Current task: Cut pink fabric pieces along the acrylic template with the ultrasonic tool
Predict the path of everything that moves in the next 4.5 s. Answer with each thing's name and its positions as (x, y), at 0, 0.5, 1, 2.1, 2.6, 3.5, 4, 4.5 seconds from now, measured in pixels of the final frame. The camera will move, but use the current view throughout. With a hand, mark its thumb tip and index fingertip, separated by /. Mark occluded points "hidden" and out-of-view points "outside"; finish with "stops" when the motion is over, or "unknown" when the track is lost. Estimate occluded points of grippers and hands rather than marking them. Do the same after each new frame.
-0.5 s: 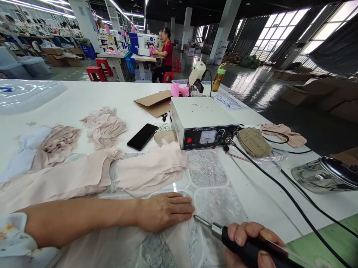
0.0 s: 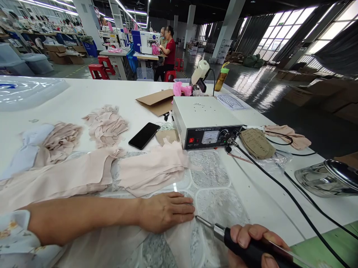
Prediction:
black handheld ultrasonic cutter: (271, 256) (271, 254) (271, 254) (295, 267) outside outside outside outside
pale pink fabric piece: (130, 240) (129, 242) (129, 242) (132, 239) (135, 234) (141, 227) (140, 227) (137, 228)
left hand: (181, 224)/(197, 220) (182, 226)/(196, 220) (182, 224)/(194, 219) (182, 224)/(197, 218) (187, 226)/(203, 219) (186, 234)/(199, 221) (185, 235)/(199, 223) (186, 237)/(199, 224)
right hand: (266, 248)/(267, 240) (270, 246)/(270, 241) (267, 242)/(269, 239) (266, 242)/(270, 241) (269, 260)/(266, 253) (272, 244)/(272, 238) (265, 236)/(267, 233) (274, 253)/(273, 246)

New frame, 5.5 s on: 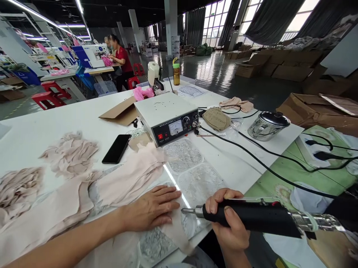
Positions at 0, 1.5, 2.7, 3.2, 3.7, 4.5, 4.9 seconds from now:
black handheld ultrasonic cutter: (257, 217) (260, 221) (250, 220) (258, 218) (259, 226) (254, 223) (253, 220)
pale pink fabric piece: (122, 238) (111, 240) (107, 257) (102, 242) (103, 240) (105, 236) (105, 235)
left hand: (172, 223)/(180, 207) (168, 226)/(180, 209) (168, 238)/(178, 220) (165, 222)/(174, 210) (167, 242)/(176, 223) (167, 246)/(176, 227) (167, 247)/(175, 227)
right hand: (227, 205)/(227, 201) (229, 208)/(230, 204) (221, 209)/(222, 207) (228, 208)/(227, 203) (229, 216)/(229, 209) (226, 213)/(224, 207) (226, 211)/(224, 205)

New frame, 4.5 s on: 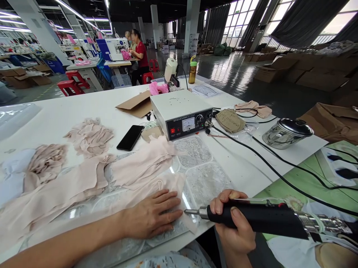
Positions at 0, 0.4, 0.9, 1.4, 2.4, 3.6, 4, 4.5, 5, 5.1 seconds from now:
black handheld ultrasonic cutter: (263, 218) (262, 216) (257, 215) (260, 220) (262, 226) (265, 234) (261, 231) (254, 223) (251, 219) (250, 218)
pale pink fabric piece: (119, 208) (119, 208) (119, 209) (120, 211) (119, 211) (119, 214) (119, 213) (118, 214) stops
left hand: (172, 228)/(182, 213) (171, 229)/(180, 214) (172, 229)/(181, 214) (175, 236)/(183, 218) (171, 250)/(184, 222) (172, 255)/(186, 224) stops
right hand: (234, 206)/(233, 200) (234, 205)/(233, 199) (229, 204)/(228, 197) (231, 207)/(230, 201) (233, 210)/(231, 207) (238, 217)/(235, 212) (232, 215)/(233, 215) (227, 209)/(228, 208) (221, 204)/(225, 202) (221, 203)/(224, 202)

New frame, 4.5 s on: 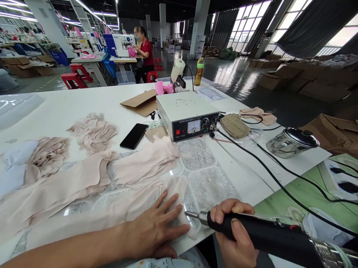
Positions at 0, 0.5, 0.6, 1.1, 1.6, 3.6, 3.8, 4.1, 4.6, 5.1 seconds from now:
black handheld ultrasonic cutter: (265, 234) (257, 229) (255, 226) (252, 225) (278, 256) hidden hidden hidden hidden hidden
pale pink fabric piece: (120, 214) (120, 215) (120, 215) (120, 215) (116, 211) (94, 243) (77, 244) (71, 231) (60, 207) (127, 172)
left hand: (173, 259)/(188, 229) (172, 258)/(188, 229) (171, 258)/(189, 229) (170, 257)/(187, 230) (169, 242)/(184, 213) (46, 248)/(53, 252) (59, 246)/(53, 248) unknown
right hand: (236, 216)/(236, 215) (230, 212)/(233, 210) (229, 210)/(232, 209) (227, 206)/(230, 205) (248, 208)/(251, 207) (128, 206)/(133, 207) unknown

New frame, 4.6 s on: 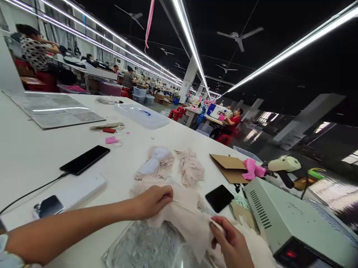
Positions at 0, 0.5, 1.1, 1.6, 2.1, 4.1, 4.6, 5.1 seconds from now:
pale pink fabric piece: (185, 218) (226, 237) (229, 243) (243, 247) outside outside outside outside
left hand: (168, 198)/(168, 203) (205, 230)/(207, 228) (224, 235)/(221, 230) (237, 253)/(235, 259) outside outside outside outside
right hand: (208, 215)/(205, 220) (259, 245)/(255, 243) (251, 258)/(247, 246) (255, 257)/(247, 240) outside unknown

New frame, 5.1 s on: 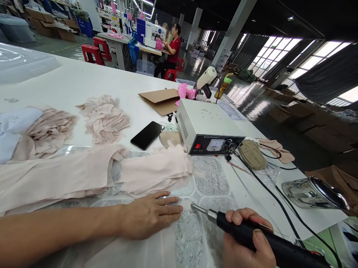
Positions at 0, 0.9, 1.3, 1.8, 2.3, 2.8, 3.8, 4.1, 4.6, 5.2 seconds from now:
black handheld ultrasonic cutter: (265, 243) (262, 238) (261, 241) (249, 237) (259, 247) (262, 250) hidden hidden hidden hidden
pale pink fabric piece: (143, 244) (143, 243) (142, 245) (142, 245) (141, 246) (141, 247) (128, 251) (127, 255) (128, 250) (129, 251)
left hand: (170, 223)/(184, 220) (170, 224)/(183, 219) (170, 224)/(182, 220) (170, 224)/(182, 219) (169, 223)/(183, 221) (170, 224)/(182, 221) (167, 236)/(180, 236) (174, 247)/(182, 247) (184, 241)/(182, 244) (186, 241)/(182, 246)
right hand: (256, 229)/(253, 221) (250, 222)/(250, 218) (249, 222)/(248, 218) (239, 219)/(237, 215) (249, 230)/(246, 224) (247, 230)/(245, 224) outside/(274, 263) outside outside outside

